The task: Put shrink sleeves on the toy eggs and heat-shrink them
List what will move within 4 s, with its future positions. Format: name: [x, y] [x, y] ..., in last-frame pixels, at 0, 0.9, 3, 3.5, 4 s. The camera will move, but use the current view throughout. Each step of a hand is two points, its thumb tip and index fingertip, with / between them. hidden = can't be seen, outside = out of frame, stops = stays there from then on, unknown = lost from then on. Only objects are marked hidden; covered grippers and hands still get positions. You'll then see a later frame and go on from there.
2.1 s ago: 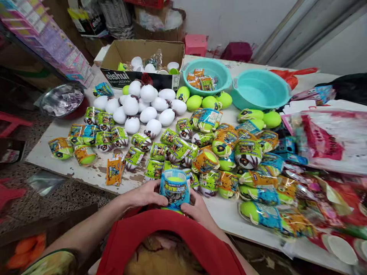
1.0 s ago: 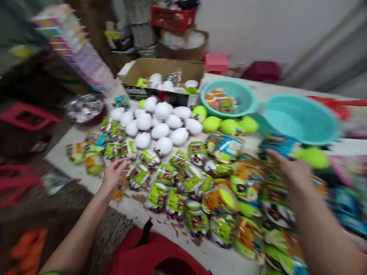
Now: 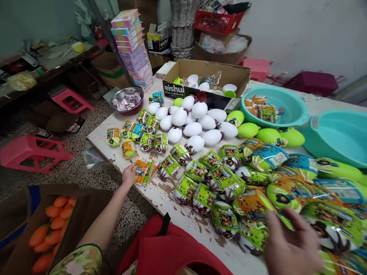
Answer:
orange shrink sleeve: [142, 172] [219, 190] hidden [326, 227] [287, 236]
left hand: [137, 166]/[137, 169] [212, 182]/[206, 187] unknown
right hand: [251, 206]/[264, 199] [238, 192]/[233, 192] outside outside outside/[295, 265]

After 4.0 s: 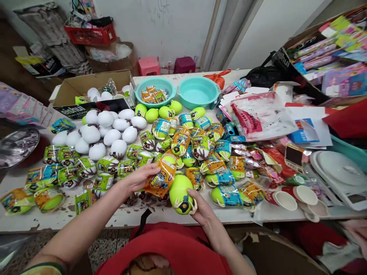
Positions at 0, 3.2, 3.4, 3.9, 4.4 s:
green shrink sleeve: [84, 202] [120, 193] [144, 174] [151, 145] [143, 148]
left hand: [164, 170]/[169, 169] [109, 188]/[117, 189] [134, 174]/[139, 173] [145, 148]/[141, 145] [138, 145]/[136, 144]
right hand: [186, 189]/[180, 187] [123, 188]/[129, 189] [156, 168]/[155, 172] [200, 107]/[209, 110] [192, 110]/[201, 107]

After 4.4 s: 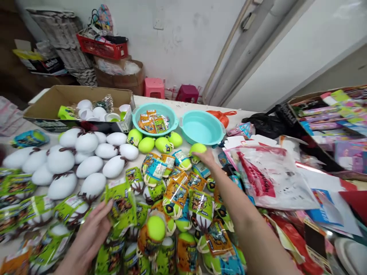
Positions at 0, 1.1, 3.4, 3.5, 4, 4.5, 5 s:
green shrink sleeve: [121, 206] [144, 236] [212, 171] stops
green toy egg: [198, 150] outside [211, 176] stops
orange shrink sleeve: [17, 260] [17, 260] outside outside [81, 266] [128, 209] [117, 168]
left hand: [116, 201]/[113, 196] [88, 274]/[105, 226] outside outside [79, 246]/[79, 258] [115, 205]/[120, 207] [108, 164]/[113, 160]
right hand: [194, 151]/[205, 147] outside/[122, 265] unknown

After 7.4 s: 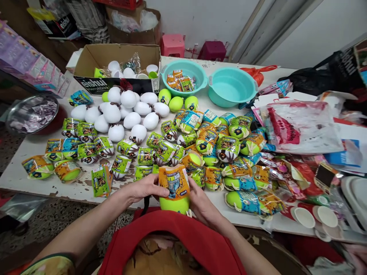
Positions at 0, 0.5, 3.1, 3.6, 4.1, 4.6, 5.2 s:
orange shrink sleeve: [174, 182] [174, 192] [219, 120] [219, 120] [219, 120] [219, 120] hidden
green toy egg: [174, 199] [174, 194] [219, 124] [219, 124] [219, 124] [219, 124] hidden
green shrink sleeve: [100, 182] [100, 182] [105, 179] [92, 181] [108, 180] [146, 148] [144, 128]
left hand: [171, 193]/[178, 180] [169, 205]/[176, 186] [99, 178]/[98, 178] [85, 181]/[85, 186] [103, 174]/[101, 182] [140, 149]/[143, 150] [137, 124]/[138, 124]
right hand: [187, 194]/[177, 177] [180, 206]/[177, 188] [187, 166]/[203, 152] [112, 194]/[119, 183] [108, 181]/[117, 183] [155, 148]/[158, 153] [192, 98]/[198, 101]

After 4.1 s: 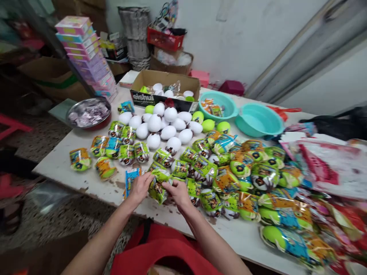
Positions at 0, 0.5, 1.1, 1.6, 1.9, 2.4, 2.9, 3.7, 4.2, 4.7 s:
green shrink sleeve: [159, 183] [200, 160] [188, 144] [183, 142] [199, 152] [204, 173] [202, 178] [231, 163] [232, 126] [233, 130]
green toy egg: [224, 128] [224, 128] [224, 128] [238, 123] [215, 162] [205, 183] [202, 187] [228, 167] [232, 127] [232, 131]
left hand: [153, 176]/[150, 185] [201, 159]/[199, 161] [184, 137]/[184, 137] [178, 134]/[178, 136] [197, 143]/[199, 145] [213, 163]/[209, 167] [205, 186]/[204, 178] [200, 170]/[198, 168] [133, 171]/[129, 177] [126, 180]/[125, 185]
right hand: [161, 184]/[165, 189] [203, 161]/[205, 166] [226, 123]/[230, 127] [231, 127]/[242, 121] [222, 162]/[214, 152] [211, 188]/[201, 170] [207, 196]/[203, 177] [238, 171]/[231, 166] [229, 129]/[238, 131] unknown

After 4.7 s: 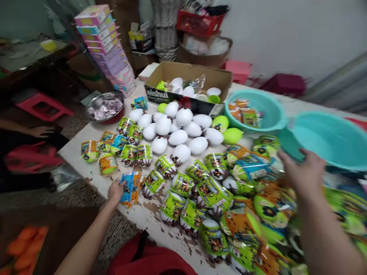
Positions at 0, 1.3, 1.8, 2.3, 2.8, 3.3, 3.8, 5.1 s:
blue shrink sleeve: [128, 187] [191, 180] [186, 162] [172, 160] [185, 179] [166, 187] [178, 201] [267, 139]
green toy egg: [232, 136] [232, 136] [232, 136] [240, 134] [207, 191] [182, 207] [179, 216] [265, 145]
left hand: [125, 179]/[124, 183] [188, 168]/[187, 171] [185, 159]/[184, 155] [170, 155]/[170, 153] [183, 171]/[188, 168] [170, 181]/[173, 182] [171, 190]/[175, 178] [146, 168]/[146, 169]

